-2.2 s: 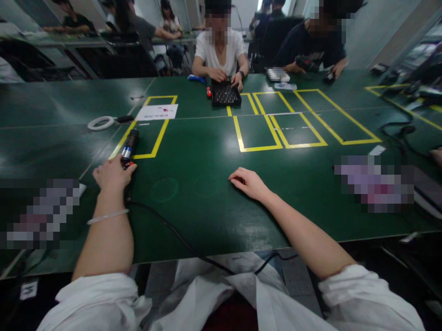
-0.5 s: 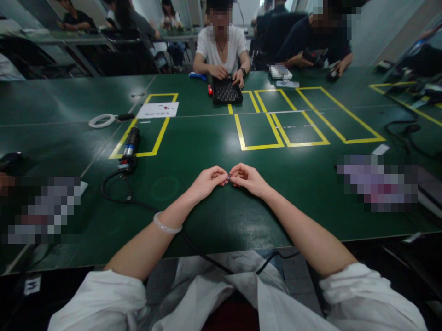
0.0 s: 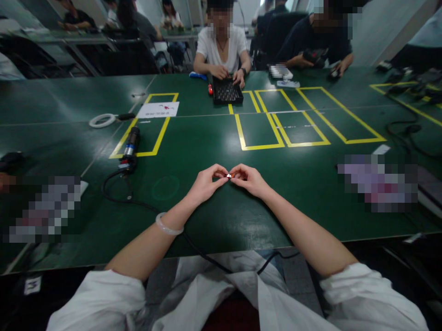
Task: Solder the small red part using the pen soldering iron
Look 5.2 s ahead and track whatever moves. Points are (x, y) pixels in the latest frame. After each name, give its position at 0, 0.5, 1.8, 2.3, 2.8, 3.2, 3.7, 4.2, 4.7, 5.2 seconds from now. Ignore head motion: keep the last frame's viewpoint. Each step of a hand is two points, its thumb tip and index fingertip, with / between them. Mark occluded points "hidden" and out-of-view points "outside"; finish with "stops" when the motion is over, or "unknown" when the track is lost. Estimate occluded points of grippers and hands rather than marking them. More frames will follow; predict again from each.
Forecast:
black pen soldering iron with blue band: (131, 148) (131, 148) (192, 147) (226, 156) (227, 156) (227, 156) (228, 153) (188, 145) (137, 144) (139, 144)
small red part: (229, 176) (229, 175) (229, 175) (230, 176) (228, 173) (226, 174) (225, 172) (193, 167) (165, 163) (139, 159)
left hand: (230, 179)/(228, 176) (163, 152)/(152, 144) (197, 169)/(190, 154) (225, 180)/(223, 162) (225, 181)/(223, 162) (226, 180)/(223, 162) (227, 175)/(223, 158) (189, 163)/(182, 150) (145, 159)/(131, 151) (145, 160)/(137, 159)

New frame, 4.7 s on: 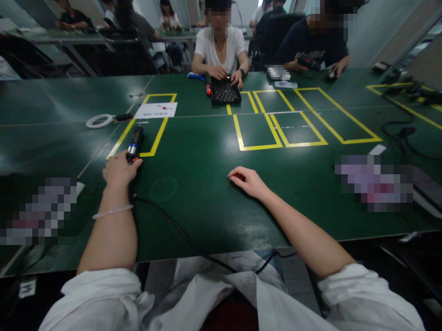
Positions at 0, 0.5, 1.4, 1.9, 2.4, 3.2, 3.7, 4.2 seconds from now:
small red part: (163, 163) (137, 159) (225, 180) stops
left hand: (143, 160)/(129, 152) (143, 161)/(135, 160) (227, 181)/(225, 179) (227, 179)/(224, 180) (227, 181)/(225, 178) (226, 182)/(224, 179) (154, 152)/(144, 144) (145, 163)/(132, 157)

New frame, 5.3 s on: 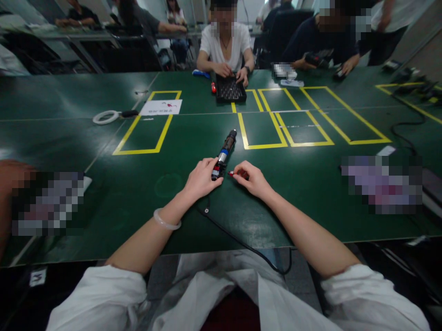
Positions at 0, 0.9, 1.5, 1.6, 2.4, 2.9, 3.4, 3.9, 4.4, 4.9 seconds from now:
black pen soldering iron with blue band: (224, 154) (234, 158) (229, 154) (221, 150) (138, 140) stops
small red part: (232, 173) (229, 177) hidden hidden hidden (137, 153) (184, 151) (229, 182) (230, 177) (229, 175)
left hand: (221, 178)/(220, 160) (231, 182)/(229, 164) (224, 176)/(222, 158) (216, 171)/(212, 155) (146, 156)/(132, 150) (145, 155)/(135, 155) (184, 153)/(184, 150) (234, 179)/(229, 178) (232, 176)/(230, 178) (229, 180)/(229, 176)
right hand: (234, 176)/(235, 176) (233, 178)/(232, 180) (237, 174)/(233, 175) (237, 174)/(234, 175) (236, 175)/(234, 178) (237, 176)/(233, 178) (236, 175)/(233, 177) (230, 185)/(230, 180) (231, 182)/(232, 176) (231, 179)/(231, 173)

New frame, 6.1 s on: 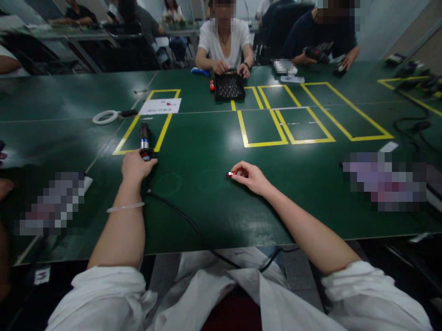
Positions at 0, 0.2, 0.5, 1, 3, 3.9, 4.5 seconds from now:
black pen soldering iron with blue band: (145, 142) (168, 143) (211, 147) (232, 156) (145, 139) stops
small red part: (230, 174) (230, 173) (231, 172) (229, 174) (141, 155) (221, 163) (231, 173)

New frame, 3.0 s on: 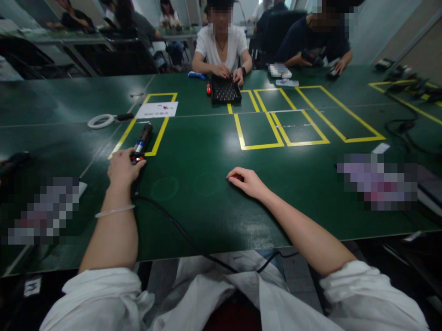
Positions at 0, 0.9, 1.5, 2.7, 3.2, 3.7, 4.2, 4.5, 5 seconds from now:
black pen soldering iron with blue band: (142, 143) (143, 146) (143, 146) (143, 146) (142, 145) (163, 146) (220, 156) (231, 160) (232, 159)
small red part: (138, 159) (218, 167) (228, 176) stops
left hand: (147, 161)/(134, 151) (217, 168)/(216, 164) (229, 178)/(226, 176) (217, 172)/(218, 172) (148, 163)/(135, 157) (170, 165)/(159, 154) (217, 179)/(216, 161) (224, 184)/(226, 165) (228, 183)/(226, 165)

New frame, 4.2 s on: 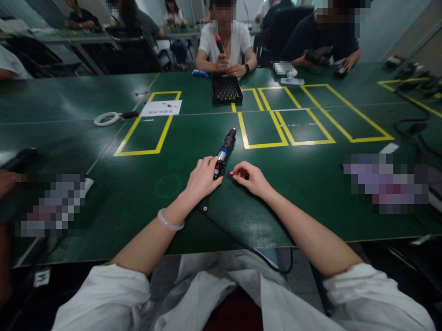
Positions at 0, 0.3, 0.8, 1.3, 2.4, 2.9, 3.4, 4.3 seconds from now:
black pen soldering iron with blue band: (224, 154) (235, 158) (236, 157) (230, 154) (139, 142) stops
small red part: (231, 174) (231, 176) (230, 176) hidden hidden (181, 148) (230, 178) (231, 174)
left hand: (221, 177)/(220, 158) (228, 182)/(230, 163) (232, 181)/(230, 163) (226, 175)/(222, 159) (144, 161)/(129, 156) (181, 152)/(182, 149) (231, 177)/(229, 176) (232, 179)/(229, 174)
right hand: (234, 177)/(234, 175) (232, 179)/(233, 179) (233, 177)/(232, 176) (237, 174)/(234, 165) (236, 176)/(233, 168) (236, 176)/(233, 169) (232, 181)/(232, 175) (232, 178)/(233, 173)

